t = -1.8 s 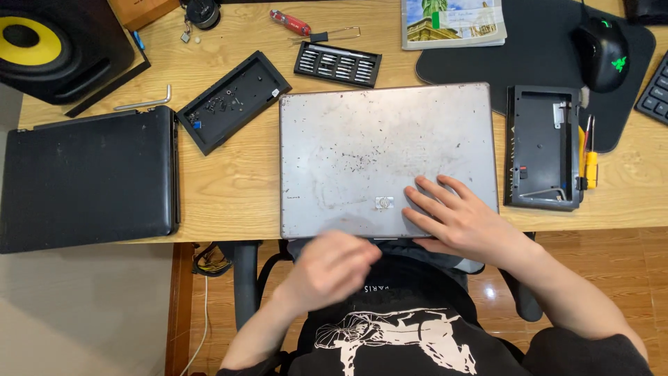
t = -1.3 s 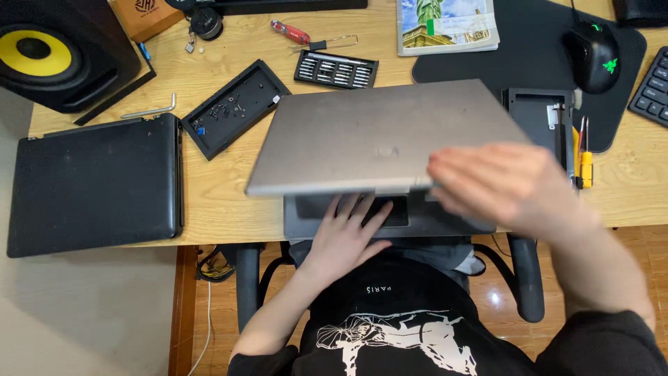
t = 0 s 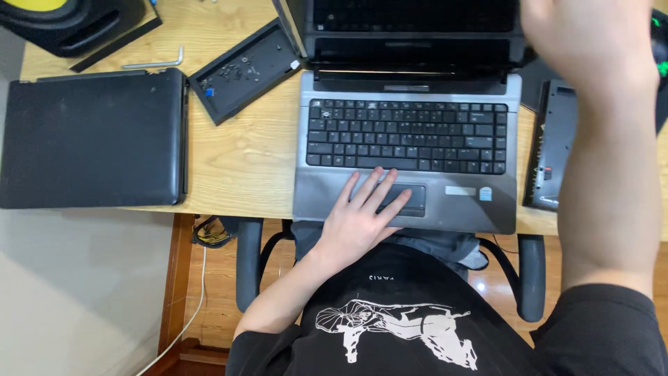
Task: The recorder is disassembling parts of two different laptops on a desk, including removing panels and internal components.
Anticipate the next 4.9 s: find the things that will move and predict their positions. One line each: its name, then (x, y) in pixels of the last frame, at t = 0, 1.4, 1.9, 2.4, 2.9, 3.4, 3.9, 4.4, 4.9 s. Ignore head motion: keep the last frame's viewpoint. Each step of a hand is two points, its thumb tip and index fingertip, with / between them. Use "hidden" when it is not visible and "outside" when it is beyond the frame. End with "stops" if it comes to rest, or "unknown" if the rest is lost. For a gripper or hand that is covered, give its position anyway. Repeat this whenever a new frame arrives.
silver HP laptop: (407, 131) (393, 135) (394, 140) (403, 150) (387, 148) (389, 154) (391, 154) (375, 152) (364, 168)
black tray with screws: (246, 72) (254, 144) (245, 144) stops
screwdriver bit set: (359, 37) (359, 37) (359, 37) (340, 36) (378, 49) (371, 48) (381, 22) (281, 22) (203, 115)
left hand: (396, 232)/(407, 191) (280, 171)/(235, 135) (289, 106)/(306, 69) (303, 139)/(320, 109) (299, 136)/(321, 112) (293, 134)/(321, 114) (291, 130)/(319, 113) (296, 137)/(322, 118) (298, 146)/(329, 124)
right hand: outside/(544, 9) (505, 48)/(514, 41) (461, 200)/(462, 162) (352, 51)/(354, 10) (348, 54)/(327, 22) (341, 55)/(323, 5) (348, 34)/outside outside (168, 71)/(213, 84)

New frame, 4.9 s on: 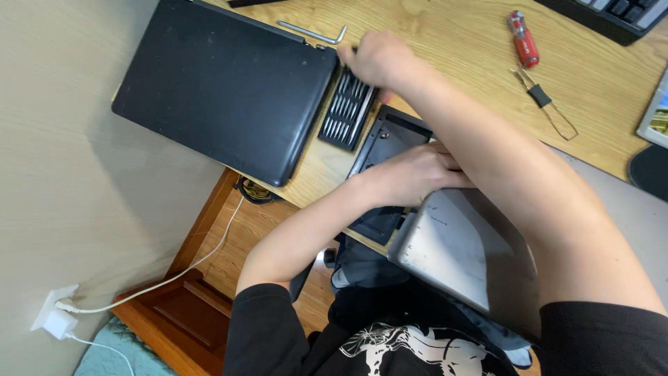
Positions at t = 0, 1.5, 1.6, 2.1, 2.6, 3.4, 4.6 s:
silver HP laptop: (496, 245) (570, 253) (575, 258) (579, 263) (586, 284) (574, 255) (581, 281)
screwdriver bit set: (349, 104) (322, 140) stops
red-handled screwdriver: (524, 40) hidden hidden outside hidden hidden hidden
black and grey mechanical keyboard: (616, 16) (616, 16) (616, 16) (616, 16) (616, 16) outside outside
left hand: (433, 185)/(481, 182) (475, 175)/(513, 184) (486, 185)/(516, 181) (477, 172)/(524, 176) (462, 181)/(522, 186) (460, 187)/(509, 182) (463, 206)/(508, 190)

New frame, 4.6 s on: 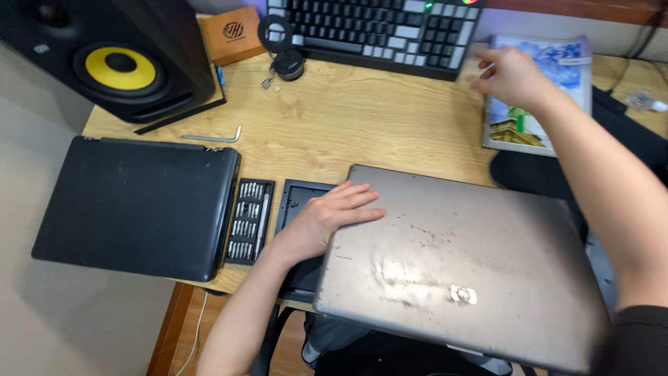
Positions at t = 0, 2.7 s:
left hand: (361, 233)/(383, 211) (362, 228)/(354, 192)
right hand: (472, 90)/(477, 59) (659, 211)/(650, 200)

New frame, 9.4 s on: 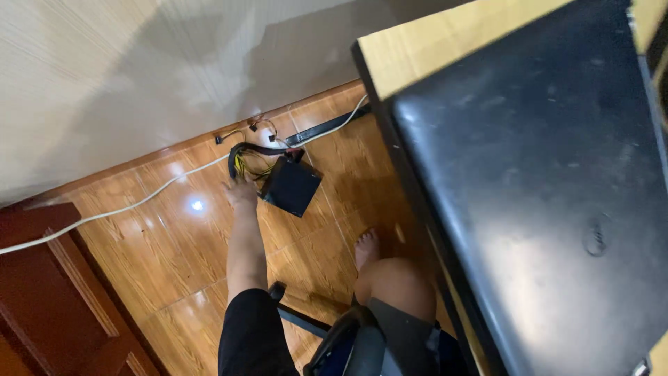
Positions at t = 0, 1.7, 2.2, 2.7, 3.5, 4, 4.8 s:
power supply with cables: (291, 186) (296, 175) (317, 268) outside outside outside outside
left hand: (252, 183)/(247, 170) (300, 230)/(281, 211) (115, 365)/(95, 275) unknown

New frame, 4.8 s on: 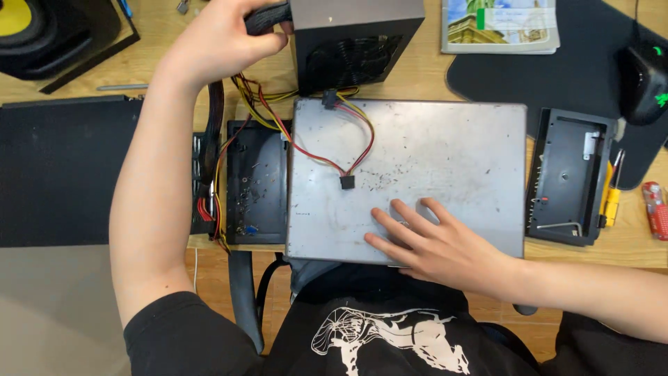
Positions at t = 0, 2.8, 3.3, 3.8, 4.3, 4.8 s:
silver HP laptop: (405, 182) (417, 159) stops
power supply with cables: (355, 40) (443, 63) (417, 53) (417, 38) (416, 16) (420, 14)
right hand: (407, 267)/(364, 231) (537, 90)/(528, 63) unknown

